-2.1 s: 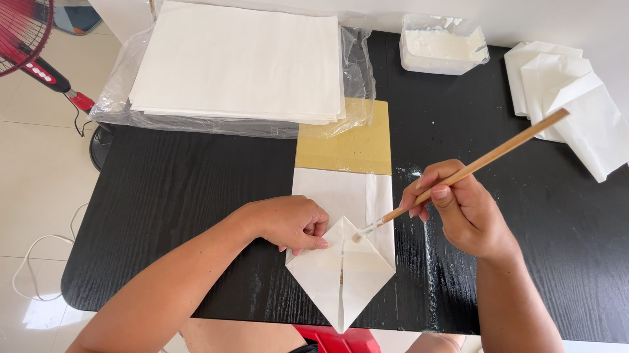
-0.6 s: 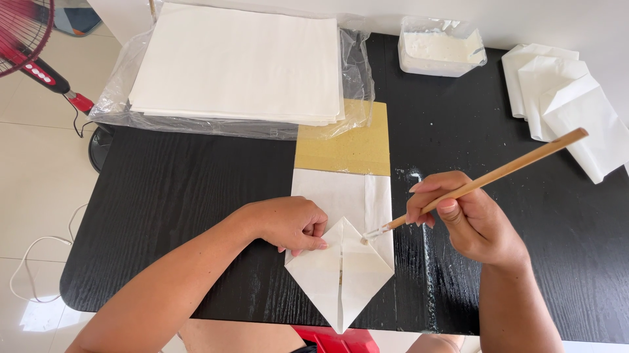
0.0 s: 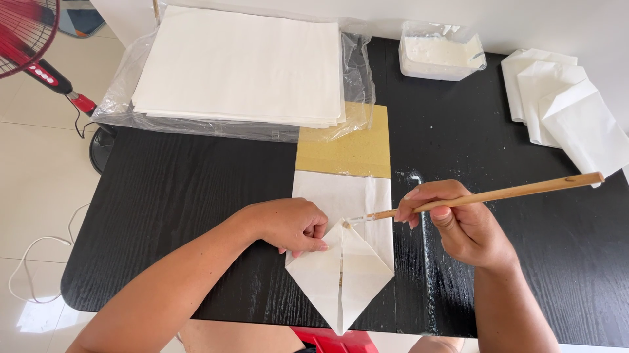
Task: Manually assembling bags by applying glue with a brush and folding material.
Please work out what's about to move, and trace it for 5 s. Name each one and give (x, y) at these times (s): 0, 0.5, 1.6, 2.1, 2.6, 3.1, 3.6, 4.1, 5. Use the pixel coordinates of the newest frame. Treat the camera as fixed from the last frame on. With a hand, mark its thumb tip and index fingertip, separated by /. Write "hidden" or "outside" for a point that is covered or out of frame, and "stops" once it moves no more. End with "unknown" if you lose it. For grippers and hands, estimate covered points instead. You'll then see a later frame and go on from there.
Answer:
wooden-handled glue brush: (474, 199) (489, 191) (440, 206) (482, 195) (444, 200) (458, 201) (484, 197) (482, 194) (476, 191)
left hand: (325, 249)/(307, 246) (316, 255)/(310, 249) (309, 261)/(299, 256) stops
right hand: (437, 213)/(415, 199) (463, 203)/(440, 199) (412, 216)/(400, 221) (447, 202)/(428, 206) (417, 209)/(402, 216) (432, 213)/(412, 216) (455, 204)/(438, 208) (448, 201)/(430, 206) (451, 202)/(430, 209)

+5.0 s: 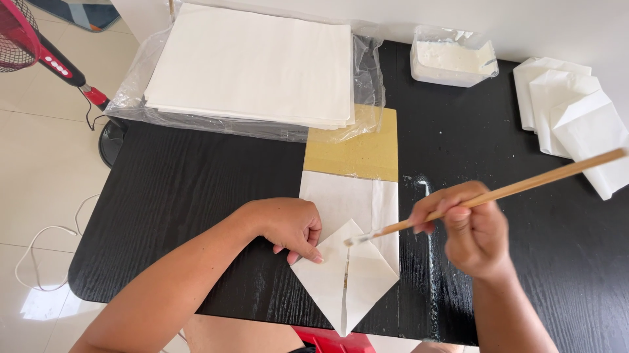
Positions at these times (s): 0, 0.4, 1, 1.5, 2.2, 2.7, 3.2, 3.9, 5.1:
wooden-handled glue brush: (486, 197) (505, 187) (477, 187) (488, 192) (501, 193) (497, 191) (493, 199) (501, 199) (476, 196)
right hand: (460, 208)/(438, 214) (473, 196)/(451, 204) (456, 197)/(437, 206) (453, 207)/(444, 210) (468, 212)/(455, 216) (471, 207)/(439, 184) (461, 212)/(434, 193) (485, 206)/(454, 198) (457, 206)/(444, 200)

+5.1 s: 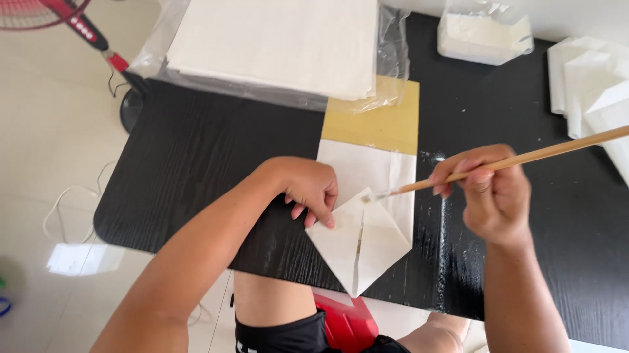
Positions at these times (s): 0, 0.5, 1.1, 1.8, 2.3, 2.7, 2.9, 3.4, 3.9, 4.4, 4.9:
wooden-handled glue brush: (498, 165) (471, 169) (467, 169) (468, 172) (475, 176) (470, 178) (471, 175) (478, 180) (490, 181) (493, 169) (508, 164)
right hand: (477, 174)/(464, 170) (509, 153)/(492, 155) (526, 150)/(497, 150) (528, 156)/(499, 155) (522, 159)/(497, 160) (535, 165)/(504, 162) (536, 163)/(507, 160) (548, 169)/(520, 164) (521, 171)/(493, 172) (471, 177)/(451, 176) (476, 174)/(448, 174)

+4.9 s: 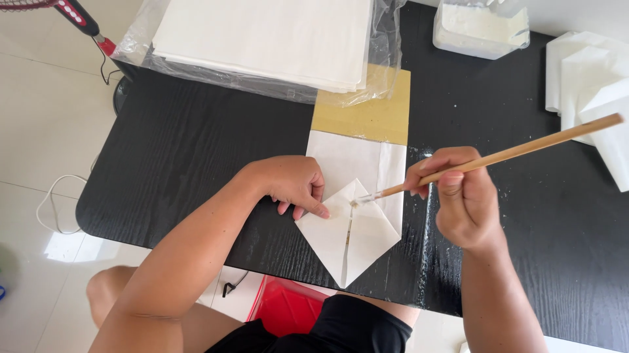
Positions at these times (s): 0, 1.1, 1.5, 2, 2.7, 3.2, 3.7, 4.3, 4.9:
wooden-handled glue brush: (486, 161) (481, 166) (455, 168) (524, 162) (502, 159) (505, 161) (507, 162) (452, 177) (471, 174)
right hand: (454, 171)/(428, 170) (446, 171)/(429, 168) (429, 175)/(414, 174) (493, 165)/(467, 157) (468, 168)/(447, 153) (485, 171)/(457, 165) (479, 165)/(458, 164) (417, 183)/(416, 184) (435, 180)/(430, 187)

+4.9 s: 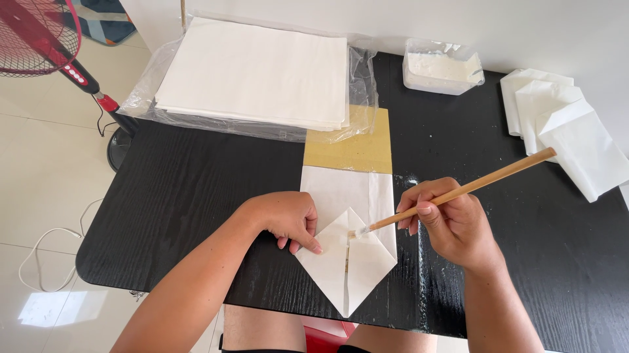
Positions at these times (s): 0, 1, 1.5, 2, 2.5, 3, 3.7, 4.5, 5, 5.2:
wooden-handled glue brush: (452, 194) (481, 193) (448, 206) (487, 198) (488, 196) (470, 199) (494, 198) (518, 95) (480, 75) (464, 91)
right hand: (421, 202)/(417, 208) (446, 201)/(442, 212) (414, 211)/(409, 215) (453, 200)/(442, 210) (453, 201)/(451, 203) (438, 204)/(436, 207) (461, 202)/(459, 203) (504, 83)/(504, 85) (469, 68)/(471, 73) (451, 87)/(474, 77)

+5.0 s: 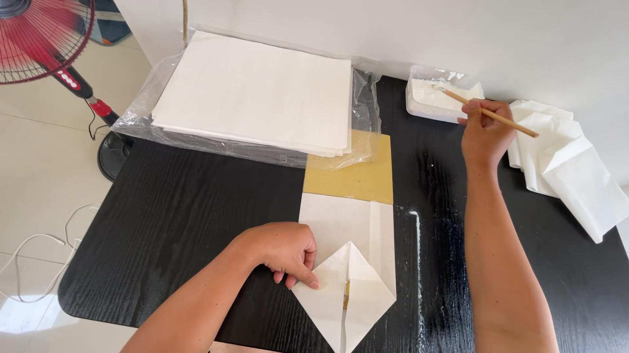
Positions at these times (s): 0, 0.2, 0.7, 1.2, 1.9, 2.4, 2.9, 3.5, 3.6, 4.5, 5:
wooden-handled glue brush: (486, 112) (469, 125) (467, 128) (467, 128) (467, 128) (467, 128) (467, 128) (467, 128) (467, 128) (467, 128) (486, 119)
partly folded white paper bag: (346, 268) (345, 269) (343, 272) (342, 267) (343, 266) (342, 268) (342, 264) (342, 262) (342, 261) (339, 254) (341, 260)
left hand: (316, 288)/(299, 280) (313, 289)/(300, 280) (309, 290)/(302, 276) (312, 284)/(313, 264) (330, 282)/(320, 260) (326, 291)/(327, 267) (317, 305)/(330, 289) (325, 301)/(337, 299) (339, 307)/(331, 298) (331, 331)/(329, 309) (328, 336)/(327, 334)
right hand: (474, 100)/(475, 106) (455, 117)/(478, 109) (417, 246)/(420, 227) (368, 286)/(361, 257) (353, 279)/(356, 253) (353, 291)/(349, 268) (361, 310)/(346, 293) (345, 302)/(364, 263) (344, 298)/(365, 258) (452, 168)/(475, 167) (502, 121)/(491, 121)

